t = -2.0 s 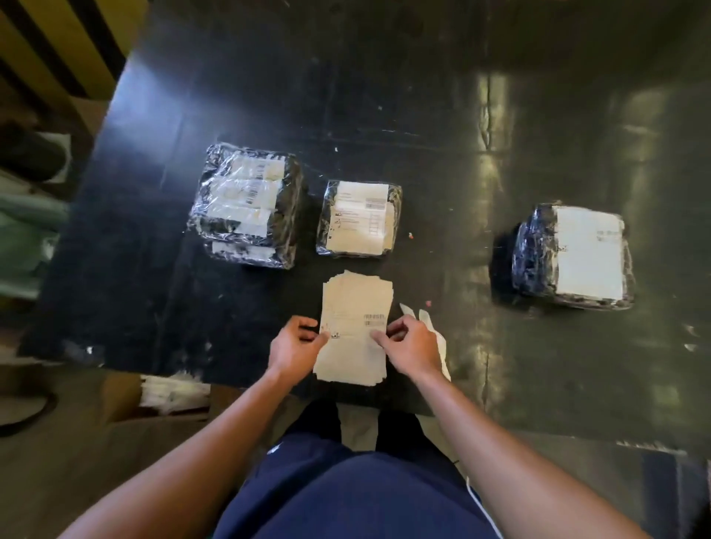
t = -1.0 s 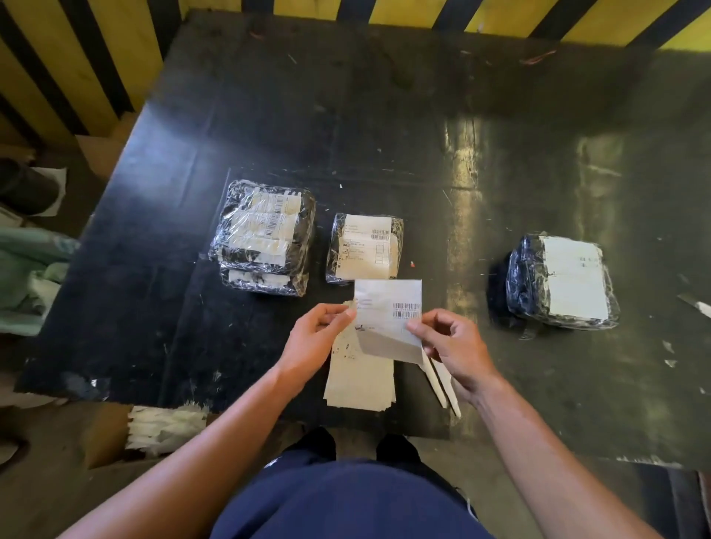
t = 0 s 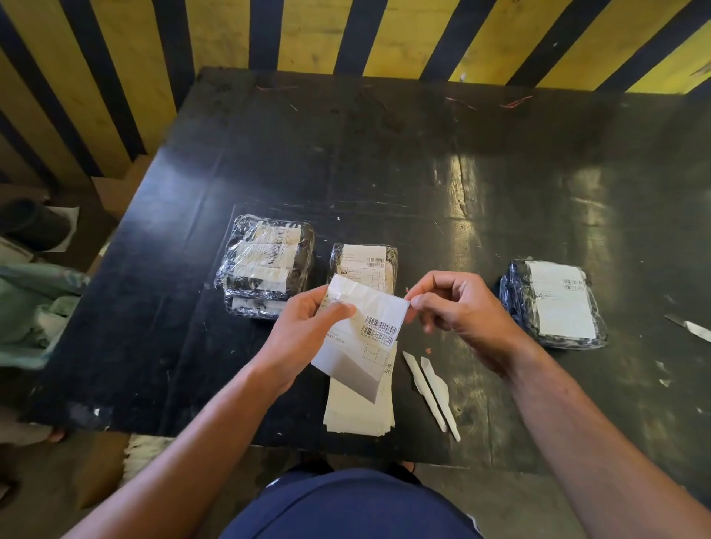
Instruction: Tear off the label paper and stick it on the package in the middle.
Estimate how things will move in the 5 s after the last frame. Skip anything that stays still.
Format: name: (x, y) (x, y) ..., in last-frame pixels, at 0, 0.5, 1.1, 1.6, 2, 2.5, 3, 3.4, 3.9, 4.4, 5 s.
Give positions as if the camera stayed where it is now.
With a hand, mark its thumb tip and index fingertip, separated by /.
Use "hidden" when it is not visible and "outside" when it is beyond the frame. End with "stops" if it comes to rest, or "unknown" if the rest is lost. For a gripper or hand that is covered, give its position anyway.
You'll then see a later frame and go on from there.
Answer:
white barcode shipping label: (361, 336) (368, 337) (370, 335) (371, 335) (375, 330) (406, 338) (375, 321) (344, 296) (305, 297) (368, 344) (376, 337)
white label backing paper: hidden hidden hidden hidden hidden hidden (411, 347) (419, 305) (487, 324) (443, 385) (448, 389)
left hand: (347, 304)/(363, 302) (355, 305)/(369, 302) (356, 305)/(371, 301) (357, 306)/(371, 302) (362, 309)/(363, 296) (398, 328)/(397, 322) (354, 315)/(358, 322) (296, 305)/(304, 303) (272, 291)/(278, 290) (339, 326)/(345, 334) (349, 326)/(355, 328)
right hand: (414, 302)/(408, 306) (420, 307)/(412, 318) (418, 309)/(414, 322) (419, 308)/(415, 320) (412, 312)/(414, 320) (400, 322)/(404, 327) (416, 318)/(416, 328) (462, 318)/(459, 317) (523, 315)/(524, 324) (452, 385)/(457, 388) (393, 368)/(408, 366)

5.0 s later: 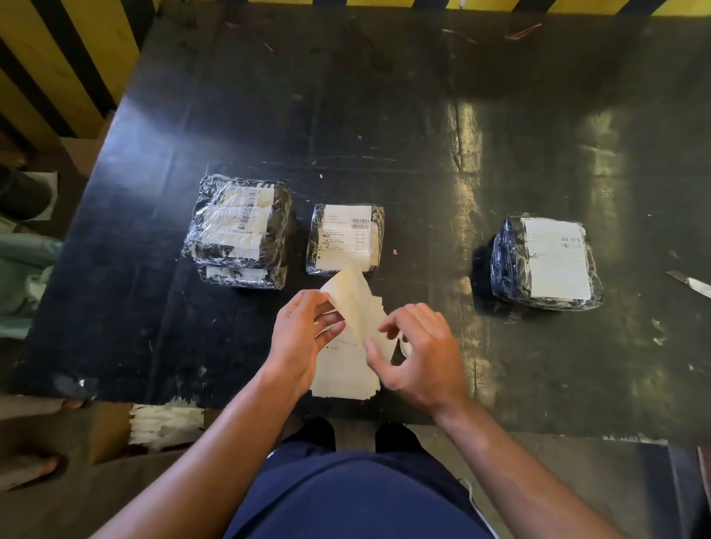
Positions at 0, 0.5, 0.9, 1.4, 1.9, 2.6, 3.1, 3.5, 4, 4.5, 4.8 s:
white barcode shipping label: (353, 306) (346, 289) (370, 274) (365, 280) (353, 240) (346, 234) stops
left hand: (324, 295)/(332, 296) (332, 289)/(337, 294) (331, 276)/(329, 272) (341, 278)/(338, 281) (329, 235)/(324, 237) (323, 232)/(320, 233) (326, 232)/(316, 231) (340, 266)/(335, 236) (342, 287)/(332, 241) (335, 295)/(325, 243) (337, 296)/(325, 245)
right hand: (369, 338)/(386, 336) (378, 306)/(382, 310) (397, 283)/(402, 286) (386, 291)/(395, 289) (376, 243)/(377, 247) (367, 238)/(368, 240) (366, 239)/(367, 240) (350, 258)/(351, 237) (357, 232)/(368, 200) (366, 250)/(371, 219) (343, 271)/(344, 238)

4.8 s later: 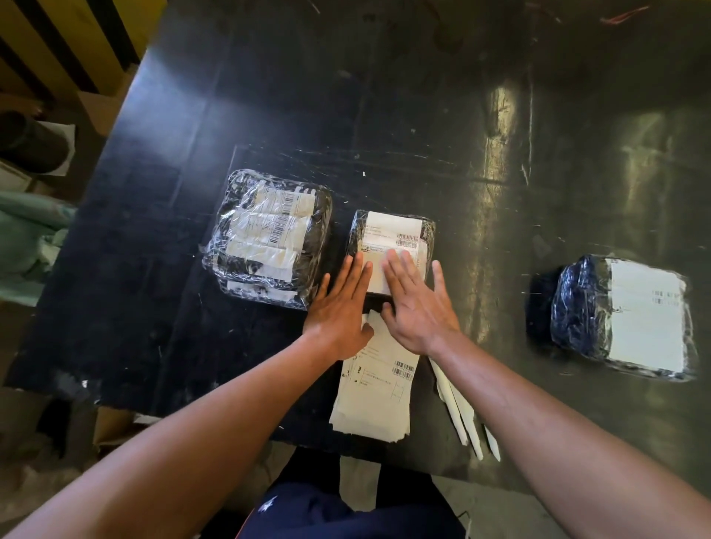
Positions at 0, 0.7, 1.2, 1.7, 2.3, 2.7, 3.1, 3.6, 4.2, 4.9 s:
white barcode shipping label: (391, 252) (391, 254) (391, 255) (392, 254) (393, 254) (392, 253) (392, 254) (389, 254) (486, 274) (690, 319)
black plastic-wrapped package: (391, 253) (391, 253) (391, 253) (391, 253) (391, 253) (391, 253) (391, 253) (388, 254) (482, 273) (676, 321)
left hand: (371, 321)/(364, 262) (373, 323)/(372, 265) (370, 335)/(366, 283) (370, 305)/(364, 263) (391, 280)/(390, 239) (381, 274)/(376, 227) (395, 247)/(385, 207) (364, 272)/(337, 253) (450, 296)/(428, 272) (640, 353)/(612, 304)
right hand: (385, 299)/(387, 256) (402, 331)/(413, 287) (391, 328)/(402, 283) (392, 328)/(401, 283) (391, 330)/(400, 283) (393, 331)/(401, 282) (394, 329)/(401, 282) (405, 274)/(429, 261) (516, 289)/(539, 278) outside

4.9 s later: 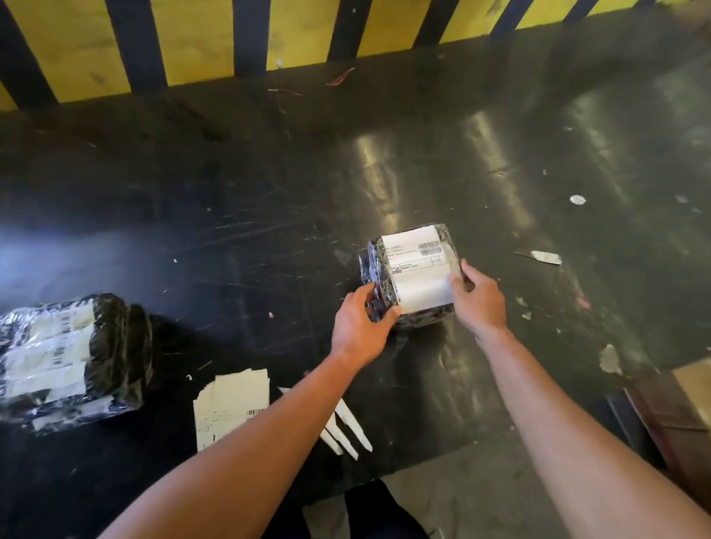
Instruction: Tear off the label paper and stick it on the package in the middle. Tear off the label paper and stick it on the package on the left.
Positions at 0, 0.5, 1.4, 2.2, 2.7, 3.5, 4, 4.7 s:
white barcode shipping label: (418, 268) (435, 262) stops
black plastic-wrapped package: (417, 273) (432, 266) stops
white barcode shipping label: (234, 413) (234, 413) (252, 441) (143, 414) (130, 424) (140, 430) (189, 415) (131, 383)
left hand: (397, 308)/(374, 281) (236, 394)/(232, 380) (212, 451)/(199, 444) (119, 402)/(127, 388) (97, 405)/(109, 394) (116, 403)/(119, 392) (151, 421)/(159, 405) (80, 413)/(80, 415)
right hand: (451, 277)/(462, 262) (324, 365)/(325, 355) (267, 418)/(271, 424) (167, 392)/(169, 397) (175, 377)/(178, 389) (173, 387)/(186, 394) (148, 408)/(160, 410) (266, 354)/(263, 355)

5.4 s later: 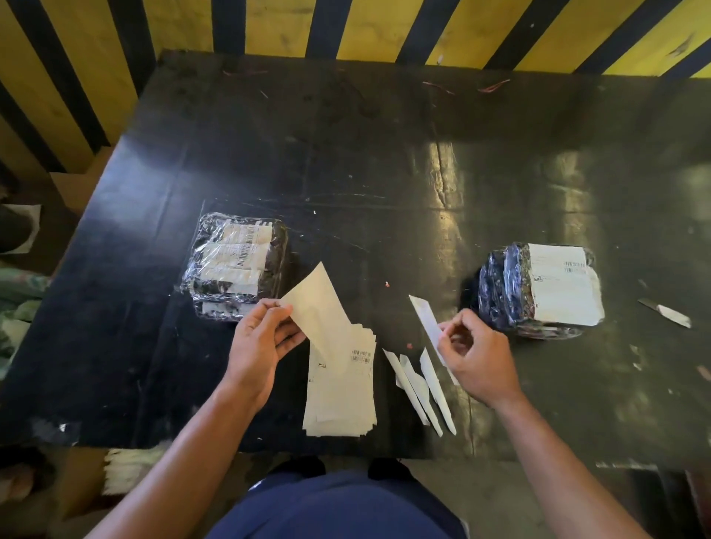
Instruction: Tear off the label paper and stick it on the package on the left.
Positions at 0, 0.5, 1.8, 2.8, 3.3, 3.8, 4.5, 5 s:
white barcode shipping label: (321, 311) (329, 331) (294, 308) (233, 250) stops
white label backing paper: (432, 333) (434, 366) hidden hidden hidden hidden hidden (376, 359)
left hand: (287, 307)/(287, 313) (304, 322)/(307, 328) (252, 315)/(257, 310) (206, 243)/(201, 252) (211, 248)/(197, 249) (224, 277)/(222, 246) (224, 276)/(221, 245) (217, 279)/(220, 246)
right hand: (440, 335)/(448, 339) (428, 378)/(433, 380) (323, 306)/(326, 310) (259, 247)/(262, 251) (260, 250)/(271, 253) (226, 246)/(234, 215) (247, 265)/(252, 234) (249, 297)/(254, 263)

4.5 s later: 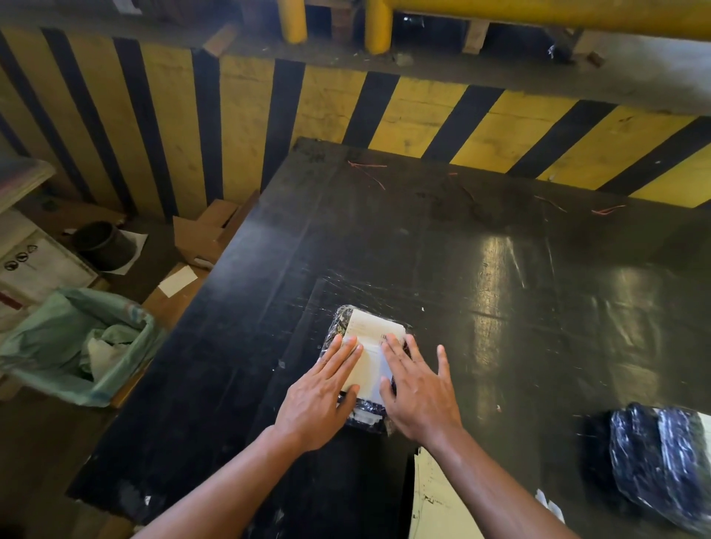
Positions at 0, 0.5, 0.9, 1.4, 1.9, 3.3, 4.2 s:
white barcode shipping label: (370, 355) (371, 357) (370, 358) (365, 358) (365, 356) (366, 356) (368, 337)
left hand: (358, 380)/(356, 343) (350, 381)/(354, 344) (349, 384)/(353, 346) (327, 441)/(335, 378) (332, 409)/(347, 369) (365, 327)/(366, 297) (329, 346)/(328, 352)
right hand: (385, 374)/(386, 337) (383, 412)/(386, 370) (368, 458)/(373, 399) (378, 443)/(375, 380) (379, 441)/(375, 378) (376, 436)/(376, 373) (386, 354)/(401, 377)

